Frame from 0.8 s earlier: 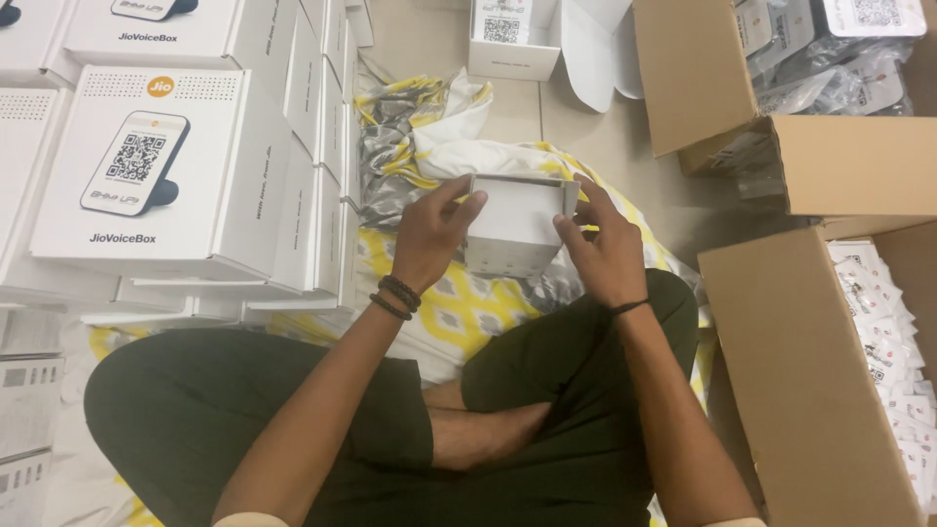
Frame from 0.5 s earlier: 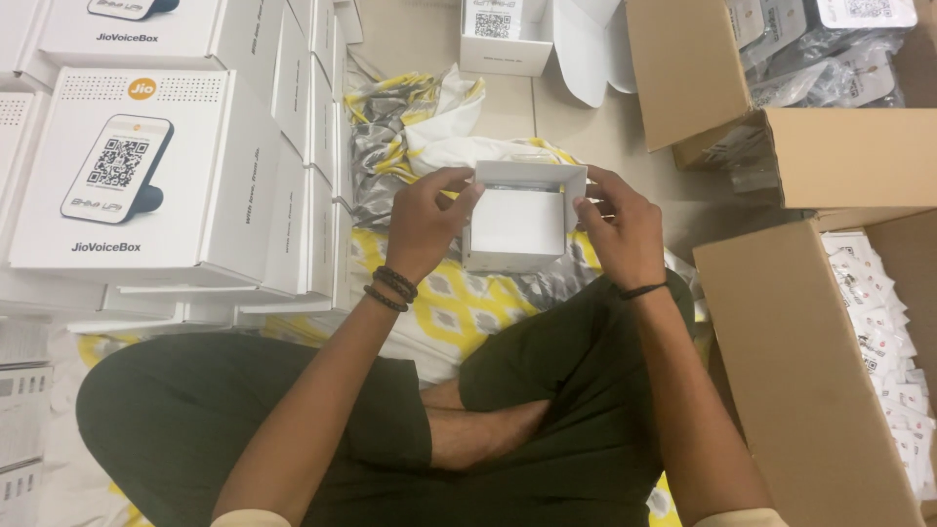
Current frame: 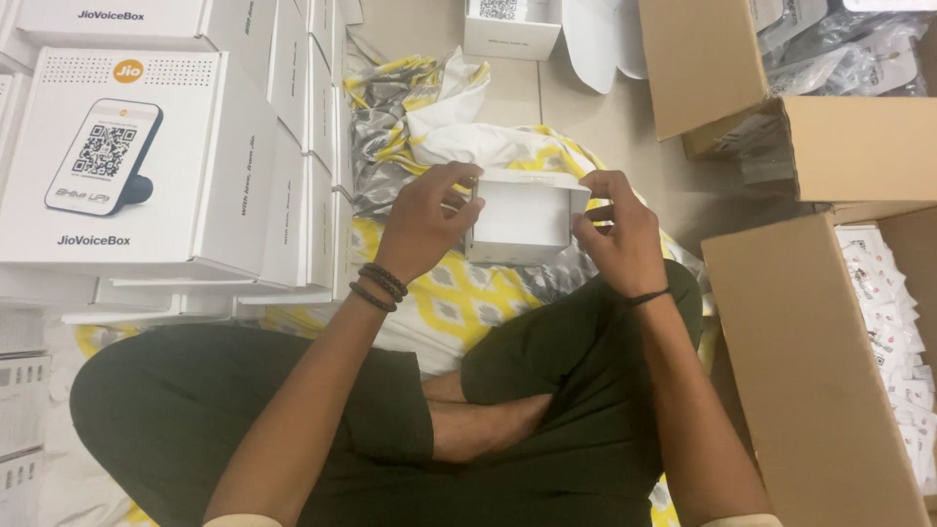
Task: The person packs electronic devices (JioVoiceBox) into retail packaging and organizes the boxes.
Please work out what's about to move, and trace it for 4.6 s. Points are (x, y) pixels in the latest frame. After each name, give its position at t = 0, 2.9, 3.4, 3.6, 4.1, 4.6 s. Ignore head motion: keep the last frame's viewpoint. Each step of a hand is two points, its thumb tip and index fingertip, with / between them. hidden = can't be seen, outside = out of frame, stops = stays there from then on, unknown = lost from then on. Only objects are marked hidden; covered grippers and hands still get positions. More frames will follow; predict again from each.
white JioVoiceBox retail box: (523, 217) outside outside hidden hidden hidden
white JioVoiceBox retail box: hidden outside outside outside (543, 90) (468, 185)
left hand: (480, 202)/(479, 174) outside unknown
right hand: (579, 215)/(587, 181) outside unknown

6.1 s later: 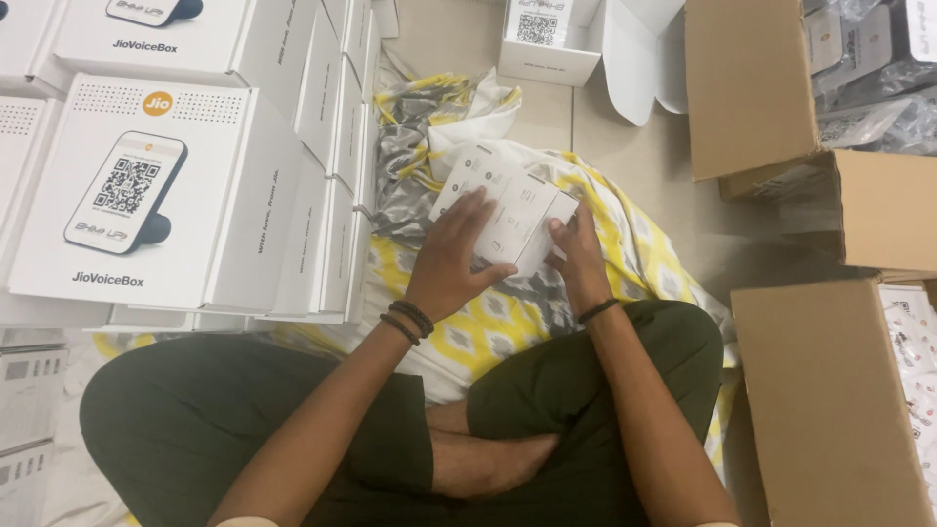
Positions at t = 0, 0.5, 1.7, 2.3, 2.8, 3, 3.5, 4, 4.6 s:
white JioVoiceBox retail box: (502, 212) (499, 209) (517, 236) (515, 227) (538, 216) (527, 214) stops
plastic-wrapped QR speaker device: hidden hidden hidden hidden hidden hidden (795, 119) (876, 38) (635, 179)
left hand: (512, 269)/(492, 199) (506, 257)/(467, 192) (488, 254)/(469, 230) (467, 262)/(465, 237) (527, 234)/(511, 177) (666, 188)/(682, 123) (779, 114)/(784, 105) (763, 140)/(778, 90) (599, 268)/(588, 104)
right hand: (555, 220)/(569, 197) (532, 260)/(573, 178) (543, 185)/(533, 149) (501, 263)/(503, 227) (540, 246)/(546, 216) (698, 167)/(713, 149) (784, 64)/(803, 53) (902, 33)/(914, 25) (676, 114)/(654, 95)

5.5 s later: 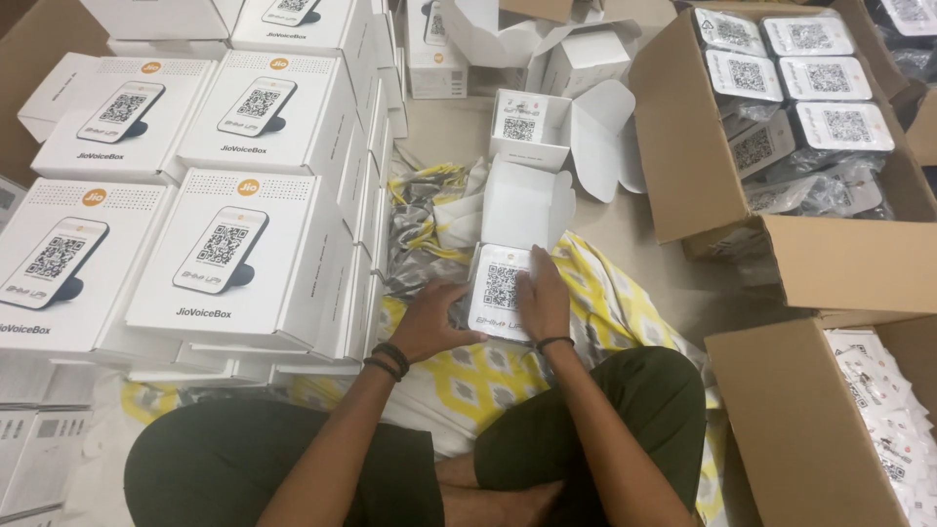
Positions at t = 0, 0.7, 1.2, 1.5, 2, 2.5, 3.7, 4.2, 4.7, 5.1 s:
white JioVoiceBox retail box: (508, 275) (508, 275) (508, 275) (508, 275) (508, 275) (508, 275) (508, 275) (508, 275) (525, 266) (531, 274)
plastic-wrapped QR speaker device: (501, 293) (503, 289) (545, 289) (513, 294) (513, 294) (513, 294) hidden hidden hidden hidden
white QR code card: hidden hidden hidden hidden hidden (817, 472) (522, 289) stops
left hand: (484, 341)/(471, 285) (482, 331)/(481, 282) (526, 307)/(533, 263) (723, 300)/(762, 259) (876, 460)/(869, 433) (859, 438)/(849, 417) (508, 275)/(497, 247) (491, 218)/(484, 211) (488, 200)/(491, 201) (492, 261)/(498, 224)
right hand: (527, 271)/(540, 249) (510, 288)/(510, 275) (534, 304)/(545, 266) (725, 308)/(758, 266) (832, 504)/(840, 468) (808, 480)/(820, 473) (553, 279)/(567, 253) (585, 226)/(585, 222) (603, 216)/(586, 202) (581, 283)/(585, 232)

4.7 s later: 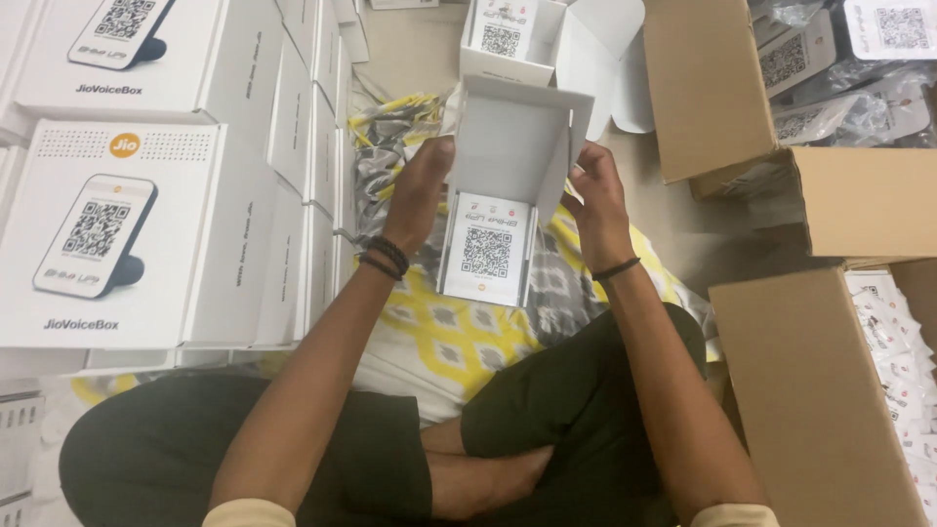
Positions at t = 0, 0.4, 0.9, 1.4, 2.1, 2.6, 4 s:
white JioVoiceBox retail box: (493, 227) (499, 238) (497, 264) (493, 267) (499, 268) (496, 269) (499, 234)
left hand: (447, 147)/(456, 146) (454, 221)/(461, 176) (427, 242)/(455, 215) (460, 281)/(441, 237) (452, 247)/(454, 255) (453, 219)/(440, 270) (474, 227)/(455, 199)
right hand: (586, 164)/(567, 146) (559, 245)/(564, 184) (559, 259)/(543, 224) (497, 327)/(524, 239) (580, 239)/(560, 222) (578, 215)/(563, 228) (569, 193)/(551, 199)

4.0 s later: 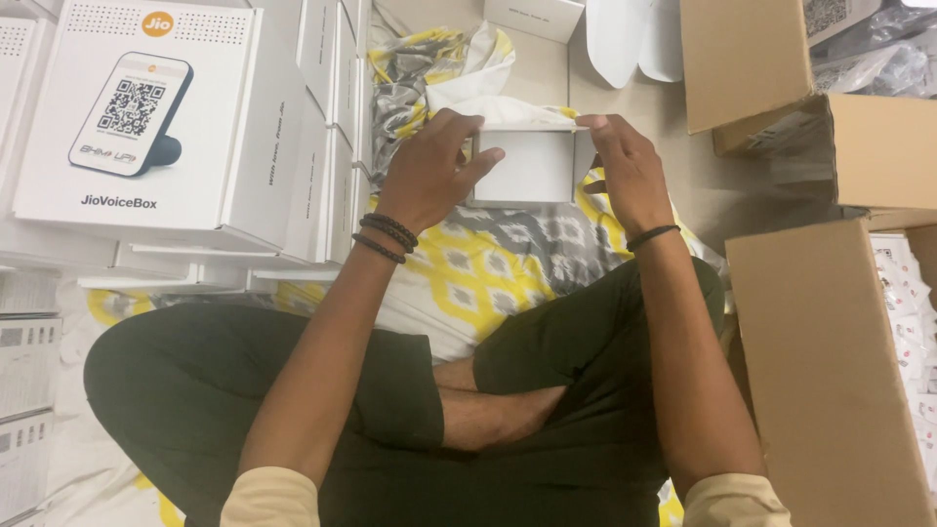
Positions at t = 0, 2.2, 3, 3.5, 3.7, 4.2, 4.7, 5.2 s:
white JioVoiceBox retail box: (524, 161) outside stops
white JioVoiceBox retail box: hidden outside hidden (603, 76) (559, 136) (494, 163) (509, 180) (499, 190)
right hand: (600, 119)/(577, 132) outside unknown

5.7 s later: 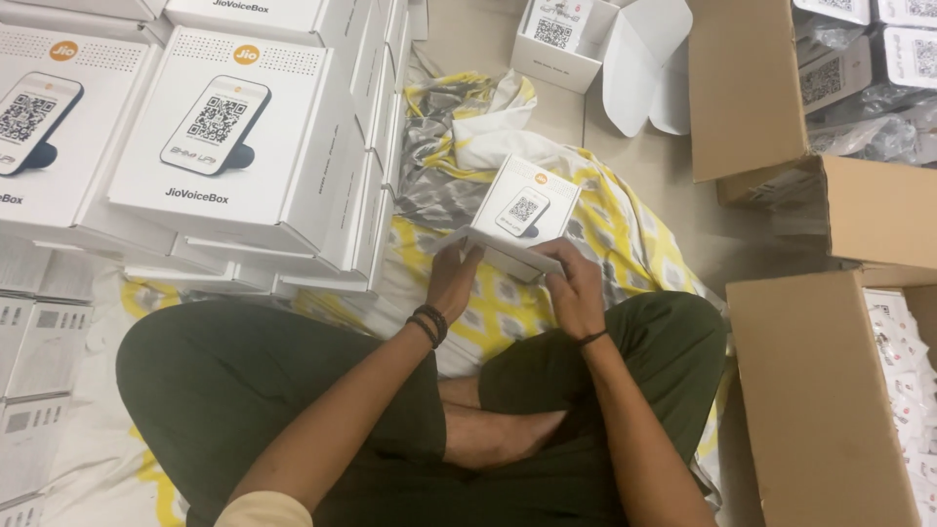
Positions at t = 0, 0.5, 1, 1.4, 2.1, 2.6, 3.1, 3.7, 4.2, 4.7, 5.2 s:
white JioVoiceBox retail box: (523, 217) (536, 220) (547, 213) (548, 201) (542, 202) (537, 211) (551, 206) (574, 190) stops
plastic-wrapped QR speaker device: (914, 56) (914, 56) (914, 56) (914, 56) (914, 56) (914, 56) (914, 56) (914, 56) (907, 80) (853, 106) (556, 209)
left hand: (479, 247)/(474, 247) (500, 254)/(480, 240) (531, 247)/(542, 230) (535, 230)/(544, 222) (534, 216)/(542, 203) (517, 230)/(526, 206) (535, 254)/(546, 191) (794, 146)/(800, 118) (819, 150)/(828, 142) (758, 177)/(772, 92) (529, 255)/(520, 195)
right hand: (550, 279)/(536, 252) (616, 202)/(603, 183) (616, 193)/(597, 176) (647, 125)/(632, 95) (550, 278)/(549, 272) (547, 290)/(549, 288) (550, 290)/(552, 281) (889, 108)/(881, 103) (892, 94)/(888, 105) (862, 130)/(836, 122) (575, 215)/(563, 222)

